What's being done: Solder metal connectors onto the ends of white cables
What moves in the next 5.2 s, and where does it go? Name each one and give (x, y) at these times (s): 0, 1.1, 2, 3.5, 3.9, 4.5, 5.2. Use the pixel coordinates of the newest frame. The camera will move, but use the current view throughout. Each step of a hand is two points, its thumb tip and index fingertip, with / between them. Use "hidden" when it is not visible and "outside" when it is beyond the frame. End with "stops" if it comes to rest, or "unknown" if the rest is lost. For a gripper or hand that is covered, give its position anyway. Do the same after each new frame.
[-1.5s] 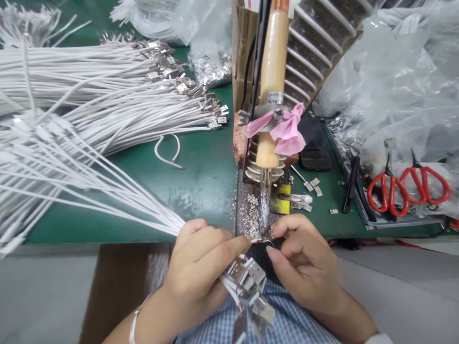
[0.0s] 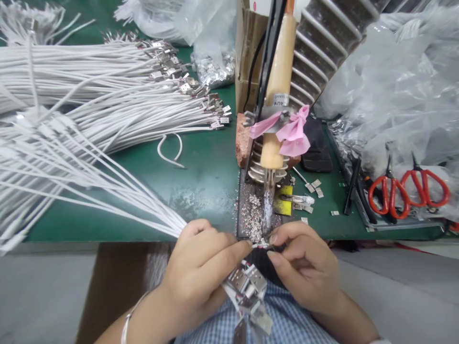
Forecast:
bunch of white cables with metal connectors: (140, 204) (137, 208) (167, 219) (187, 219) (172, 223) (131, 236) (146, 210)
thin solder wire: hidden hidden hidden hidden hidden (282, 272) (276, 255)
left hand: (238, 258)/(252, 249) (242, 258)/(252, 254) (253, 274)/(260, 262) (239, 246)/(243, 252) unknown
right hand: (274, 252)/(283, 270) (274, 249)/(277, 270) (275, 262)/(279, 269) unknown

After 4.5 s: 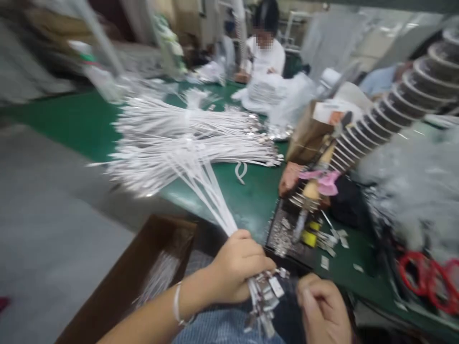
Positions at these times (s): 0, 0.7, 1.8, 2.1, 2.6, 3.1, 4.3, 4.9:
bunch of white cables with metal connectors: (218, 206) (231, 195) (235, 190) (234, 189) (234, 189) (234, 190) (230, 193) (228, 194)
thin solder wire: (298, 282) (296, 264) (294, 255) (294, 254) (295, 256) (292, 254) (292, 259) (295, 264)
left hand: (268, 270)/(274, 271) (268, 252)/(280, 251) (275, 247)/(283, 244) (274, 247)/(283, 244) (275, 247)/(284, 244) (275, 248)/(283, 244) (275, 251)/(284, 248) (271, 255)/(281, 252)
right hand: (313, 295)/(307, 305) (299, 276)/(301, 280) (298, 267)/(300, 268) (298, 267)/(300, 269) (299, 269)/(300, 271) (297, 266)/(297, 269) (295, 270)/(296, 273) (299, 276)/(300, 277)

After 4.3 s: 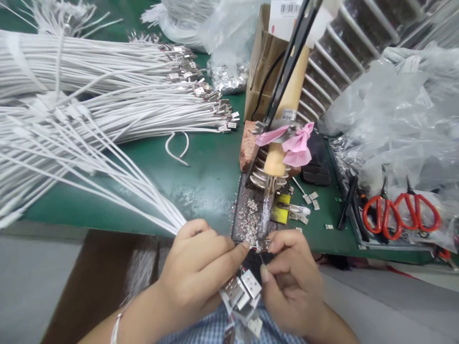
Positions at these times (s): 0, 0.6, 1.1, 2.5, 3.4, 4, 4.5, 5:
bunch of white cables with metal connectors: (142, 201) (144, 201) (145, 201) (149, 203) (154, 199) stops
left hand: (236, 265)/(249, 252) (234, 265)/(247, 256) (237, 265)/(248, 255) (234, 267)/(248, 261) (241, 268)/(252, 258) (240, 263)/(248, 263) (239, 273)/(247, 270) (241, 269)/(250, 261)
right hand: (267, 270)/(268, 281) (273, 275)/(273, 284) (271, 270)/(273, 279) (264, 290)/(247, 294) (275, 269)/(275, 275) (257, 305)/(251, 297) (269, 274)/(267, 266) (274, 274)/(275, 278)

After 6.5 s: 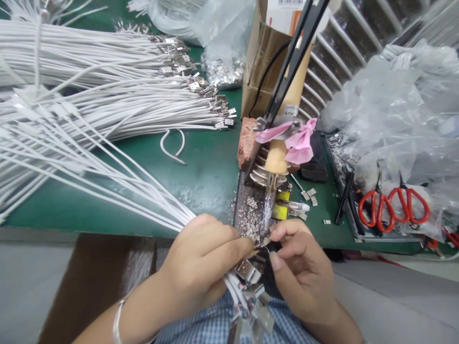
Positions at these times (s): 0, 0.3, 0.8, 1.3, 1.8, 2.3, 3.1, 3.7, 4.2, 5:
left hand: (242, 255)/(256, 248) (246, 259)/(255, 248) (245, 255)/(255, 247) (244, 257)/(254, 249) (244, 257)/(253, 251) (242, 263)/(253, 256) (240, 264)/(255, 261) (238, 264)/(254, 260) (237, 261)/(253, 264) (234, 257)/(251, 263)
right hand: (274, 258)/(278, 266) (274, 258)/(278, 268) (272, 258)/(276, 267) (271, 258)/(275, 268) (271, 261)/(275, 271) (267, 261)/(263, 246) (265, 259)/(256, 253) (268, 263)/(259, 257) (266, 262)/(262, 262) (264, 259)/(261, 261)

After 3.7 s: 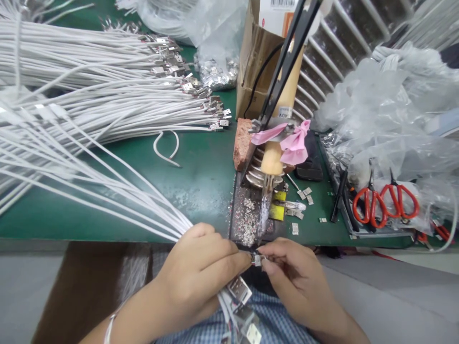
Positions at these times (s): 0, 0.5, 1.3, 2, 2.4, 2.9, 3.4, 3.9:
thin solder wire: hidden hidden hidden hidden hidden (266, 261) (266, 255) (263, 251)
left hand: (236, 266)/(252, 262) (236, 264)/(252, 266) (233, 260)/(250, 265) (233, 260)/(249, 259) (230, 262)/(249, 263) (233, 265)/(251, 266) (239, 259)/(250, 251) (240, 256)/(251, 247)
right hand: (266, 264)/(258, 258) (264, 264)/(261, 263) (262, 261)/(260, 262) (271, 267)/(273, 267) (257, 261)/(257, 270) (274, 266)/(271, 272) (273, 264)/(274, 271) (272, 260)/(270, 268)

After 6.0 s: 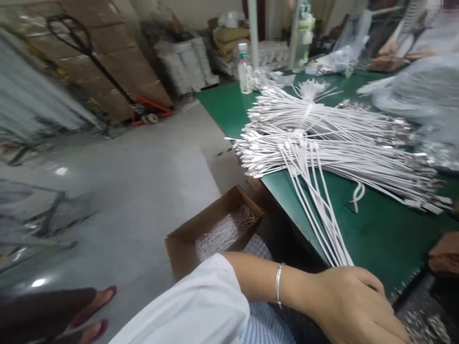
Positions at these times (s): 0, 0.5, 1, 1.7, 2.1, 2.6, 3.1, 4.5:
bunch of white cables with metal connectors: (328, 234) (326, 225) (338, 217) (350, 211) (359, 215) (368, 217) (366, 214) (355, 213)
left hand: outside (380, 330)/(381, 328) (389, 331)/(380, 329) (384, 319)/outside (400, 333)/outside outside (418, 332)/outside (404, 329)/outside

